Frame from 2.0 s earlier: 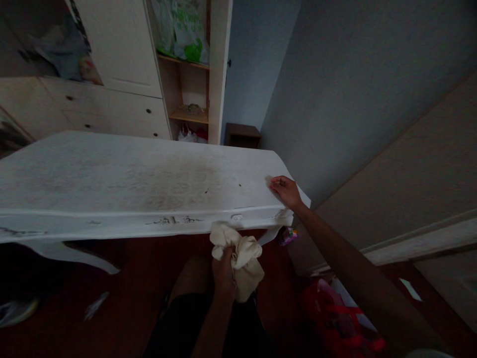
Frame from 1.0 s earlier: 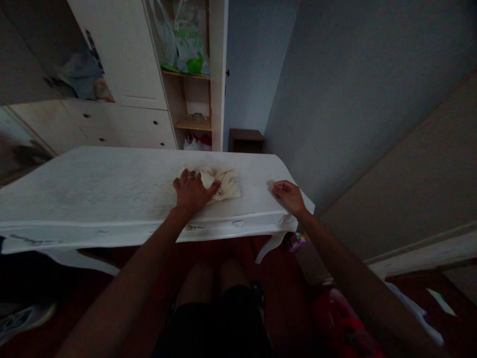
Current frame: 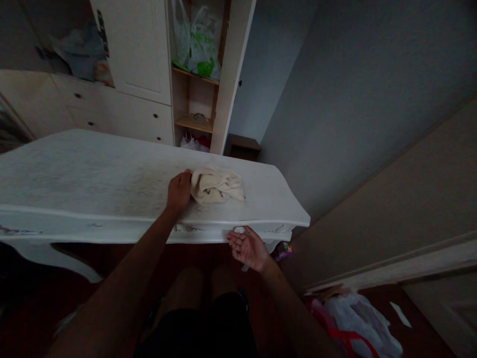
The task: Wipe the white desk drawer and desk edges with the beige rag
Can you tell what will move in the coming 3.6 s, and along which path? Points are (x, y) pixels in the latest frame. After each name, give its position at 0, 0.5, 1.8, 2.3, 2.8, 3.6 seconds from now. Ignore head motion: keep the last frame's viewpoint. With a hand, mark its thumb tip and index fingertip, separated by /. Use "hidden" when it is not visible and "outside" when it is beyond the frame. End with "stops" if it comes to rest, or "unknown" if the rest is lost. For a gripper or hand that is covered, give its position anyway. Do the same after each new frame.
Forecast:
beige rag: (215, 186) (215, 186) (215, 186) (215, 186) (215, 186) (210, 239)
white desk drawer: (237, 232) (237, 235) (233, 286) (232, 286) (234, 286) (241, 283)
left hand: (189, 171)/(190, 184) (190, 172)/(189, 185) (195, 180)/(196, 186) (194, 179)/(193, 186) (230, 166)/(212, 158) (204, 259)/(219, 234)
right hand: (244, 226)/(232, 232) (242, 232)/(236, 239) (246, 342)/outside (244, 348)/outside stops

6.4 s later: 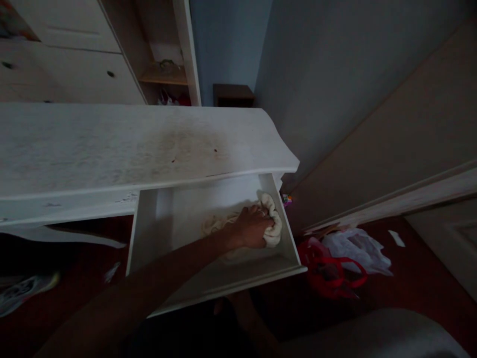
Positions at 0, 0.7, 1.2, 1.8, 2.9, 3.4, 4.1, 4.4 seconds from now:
beige rag: (253, 225) (235, 236) (213, 221) (185, 202) (184, 203) (231, 192) hidden hidden
white desk drawer: (212, 239) (213, 235) (224, 235) (220, 238) (222, 237) (215, 239) (210, 240) (216, 238)
left hand: (265, 244)/(269, 232) (253, 262)/(260, 257) unknown
right hand: (222, 287)/(219, 310) (224, 285)/(220, 309) (226, 287)/(219, 308) (224, 286)/(216, 296) (229, 289)/(216, 291) (224, 286)/(213, 294) (226, 287)/(212, 303) (225, 286)/(217, 308)

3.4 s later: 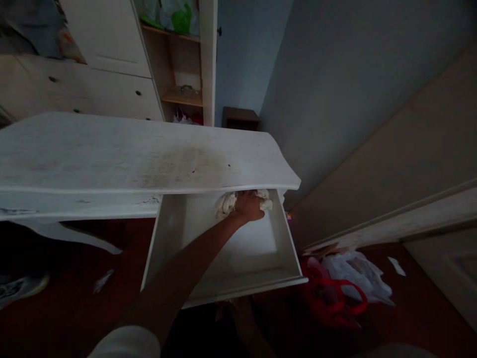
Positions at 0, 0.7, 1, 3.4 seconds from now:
beige rag: (238, 204) hidden hidden (260, 251)
right hand: (230, 293)/(217, 301) (232, 292)/(217, 309) (231, 291)/(221, 316) (224, 287)/(214, 292)

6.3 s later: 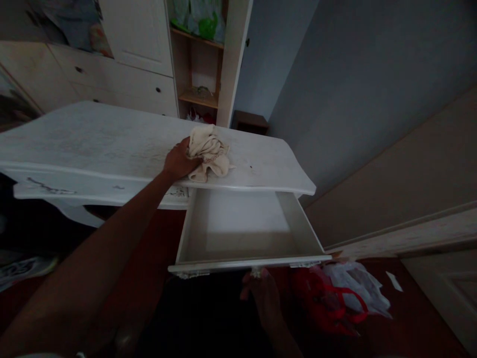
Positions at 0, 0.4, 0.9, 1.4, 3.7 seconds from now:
white desk drawer: (246, 232) (246, 221) (246, 206) (243, 200) (245, 198)
right hand: (264, 269)/(245, 280) (257, 241)/(242, 252) (252, 211)/(243, 217) (249, 195)/(242, 200) (278, 157)/(276, 159)

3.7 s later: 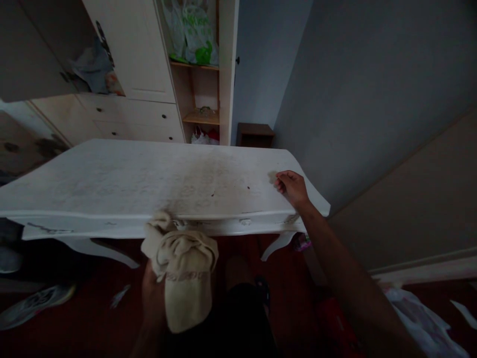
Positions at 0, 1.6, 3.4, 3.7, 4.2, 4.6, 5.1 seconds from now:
beige rag: hidden (293, 231) (281, 252) (211, 184) (239, 174) (229, 179) (266, 166)

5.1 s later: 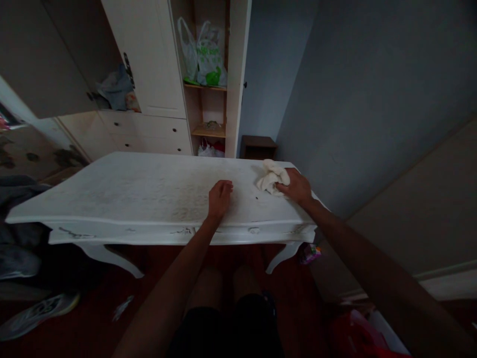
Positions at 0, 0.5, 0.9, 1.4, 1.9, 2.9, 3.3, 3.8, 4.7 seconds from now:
beige rag: (273, 178) (291, 177) (291, 177) (291, 176) (292, 177) (300, 179) (302, 242) (275, 260) (238, 239)
white desk drawer: (253, 232) (253, 232) (255, 232) (255, 242) (256, 274) (261, 284) (258, 285) (257, 283) (266, 279)
left hand: (229, 184)/(233, 183) (242, 236)/(244, 242) (250, 230)/(259, 233) (256, 250)/(266, 255) (273, 319)/(281, 329) (273, 344)/outside (270, 349)/(280, 356) (269, 348)/(281, 353) (270, 344)/(275, 353)
right hand: (275, 184)/(278, 175) (293, 180)/(298, 174) (292, 180)/(298, 175) (293, 179)/(299, 174) (294, 180)/(300, 176) (303, 182)/(308, 174) (313, 242)/(308, 236) (280, 247)/(284, 240) (206, 238)/(207, 223)

